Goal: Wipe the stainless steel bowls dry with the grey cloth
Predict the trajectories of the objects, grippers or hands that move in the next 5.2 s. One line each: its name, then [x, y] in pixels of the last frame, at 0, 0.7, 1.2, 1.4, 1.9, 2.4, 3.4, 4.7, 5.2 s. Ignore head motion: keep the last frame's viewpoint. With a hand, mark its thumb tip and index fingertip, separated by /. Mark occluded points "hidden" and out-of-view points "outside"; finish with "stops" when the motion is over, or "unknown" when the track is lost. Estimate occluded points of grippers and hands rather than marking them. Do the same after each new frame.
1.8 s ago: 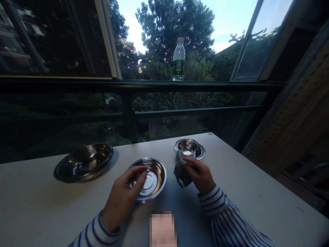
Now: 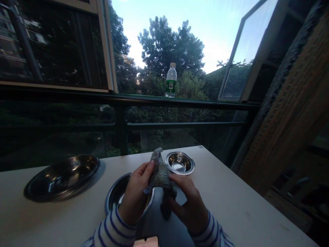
grey cloth: [161, 179] [168, 193] [169, 184] [168, 182] [170, 173] [173, 173] [172, 178] [180, 190] [180, 191]
medium stainless steel bowl: [129, 196] [129, 196] [129, 196] [129, 196] [129, 196] [129, 196] [129, 196] [129, 196] [129, 189]
left hand: [157, 161]/[161, 161] [170, 178]/[175, 173] [151, 161]/[151, 160] [147, 159]/[145, 155] [144, 157]/[143, 160] [155, 165]/[153, 168] [163, 179]/[161, 166] [149, 196]/[151, 194] [140, 203]/[140, 210]
right hand: [168, 196]/[169, 177] [175, 184]/[170, 174] [198, 166]/[197, 160] [198, 167]/[197, 159] [202, 169]/[200, 172] [191, 172]/[191, 171] [184, 178]/[188, 165] [180, 177]/[179, 170] [184, 173]/[178, 171]

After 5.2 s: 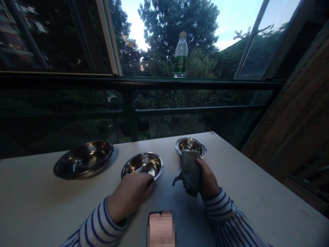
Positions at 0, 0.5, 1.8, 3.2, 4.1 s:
grey cloth: [191, 174] [186, 175] [149, 147] [147, 162] [146, 166]
medium stainless steel bowl: [142, 171] [140, 166] [133, 157] [131, 152] [130, 154]
left hand: [153, 183]/[153, 188] [142, 157]/[145, 158] [140, 150]/[145, 147] [137, 149]/[141, 144] [135, 149]/[138, 149]
right hand: [195, 158]/[188, 156] [191, 158]/[185, 155] [150, 156]/[144, 145] [148, 174]/[137, 166] [148, 175]/[137, 166]

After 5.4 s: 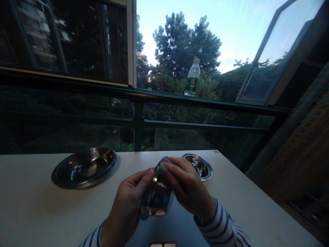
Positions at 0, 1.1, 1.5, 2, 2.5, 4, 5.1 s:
grey cloth: [166, 172] [158, 188] [168, 185] [154, 184] [160, 182] [171, 191] [172, 191]
medium stainless steel bowl: [157, 189] [155, 183] [154, 180] [151, 173] [150, 175] [156, 175] [156, 178]
left hand: [157, 171]/[162, 169] [152, 169]/[156, 167] [151, 168]/[155, 166] [150, 165]/[157, 165] [147, 163]/[154, 162] [154, 170]/[159, 167] [153, 167]/[158, 166]
right hand: [167, 176]/[159, 165] [155, 197]/[147, 187] [159, 191]/[150, 181] [155, 198]/[144, 188] [161, 184]/[157, 165] [168, 184]/[158, 168] [169, 184]/[159, 166]

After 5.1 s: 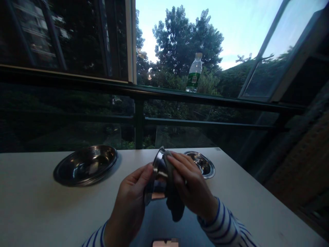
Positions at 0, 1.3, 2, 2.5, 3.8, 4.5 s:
grey cloth: [175, 190] [171, 180] [175, 176] [183, 185] [183, 187] [174, 182]
medium stainless steel bowl: [158, 176] [158, 174] [162, 178] [168, 178] [166, 181] [158, 175]
left hand: [155, 166]/[160, 164] [155, 165]/[163, 166] [158, 169]/[166, 173] [163, 175]/[170, 177] [161, 173]/[167, 179] [155, 167]/[161, 169]
right hand: [171, 182]/[161, 164] [171, 187]/[161, 171] [176, 186]/[165, 169] [183, 172]/[171, 159] [182, 169]/[170, 161] [172, 181]/[162, 170]

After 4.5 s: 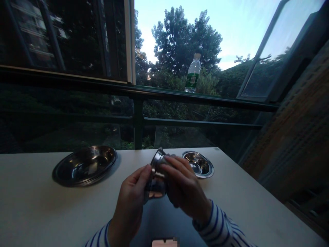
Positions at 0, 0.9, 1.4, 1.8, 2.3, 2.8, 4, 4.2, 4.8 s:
grey cloth: [173, 181] [167, 174] [166, 175] [171, 181] [179, 191] [179, 192] [176, 190] [174, 185] [168, 176]
medium stainless steel bowl: [157, 174] [159, 172] [157, 173] [161, 178] [162, 180] [160, 182] [160, 175] [159, 176] [163, 169]
left hand: [154, 166]/[160, 169] [154, 167]/[159, 165] [152, 165]/[159, 167] [156, 169]/[161, 176] [158, 171]/[164, 180] [155, 168]/[160, 176] [154, 168]/[160, 171] [153, 167]/[160, 168] [157, 170]/[164, 166]
right hand: [171, 180]/[161, 170] [167, 191]/[159, 177] [166, 193]/[158, 172] [171, 188]/[161, 170] [178, 176]/[166, 163] [174, 185]/[162, 170] [173, 191]/[160, 179] [173, 188]/[163, 172] [169, 193]/[159, 180]

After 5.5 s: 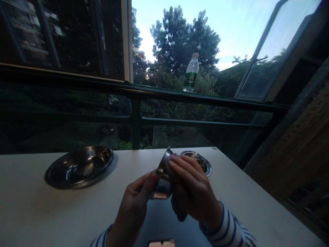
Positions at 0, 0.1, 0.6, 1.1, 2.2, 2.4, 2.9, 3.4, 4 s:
grey cloth: [178, 193] [169, 177] [184, 189] [184, 195] [170, 176] [176, 191] [167, 180] [162, 178] [169, 189]
medium stainless steel bowl: [164, 175] [165, 172] [169, 179] [167, 180] [163, 175] [164, 179] [158, 179] stops
left hand: [156, 174]/[165, 171] [156, 174]/[164, 170] [162, 178]/[170, 176] [161, 177]/[168, 175] [157, 175]/[166, 171] [158, 174]/[166, 172] [154, 170]/[163, 171] [152, 169]/[160, 168] [156, 171]/[164, 171]
right hand: [175, 184]/[165, 167] [172, 189]/[161, 173] [184, 170]/[173, 159] [180, 175]/[168, 163] [174, 182]/[163, 168] [176, 180]/[166, 164] [170, 187]/[162, 170] [166, 195]/[159, 176] [169, 188]/[161, 168]

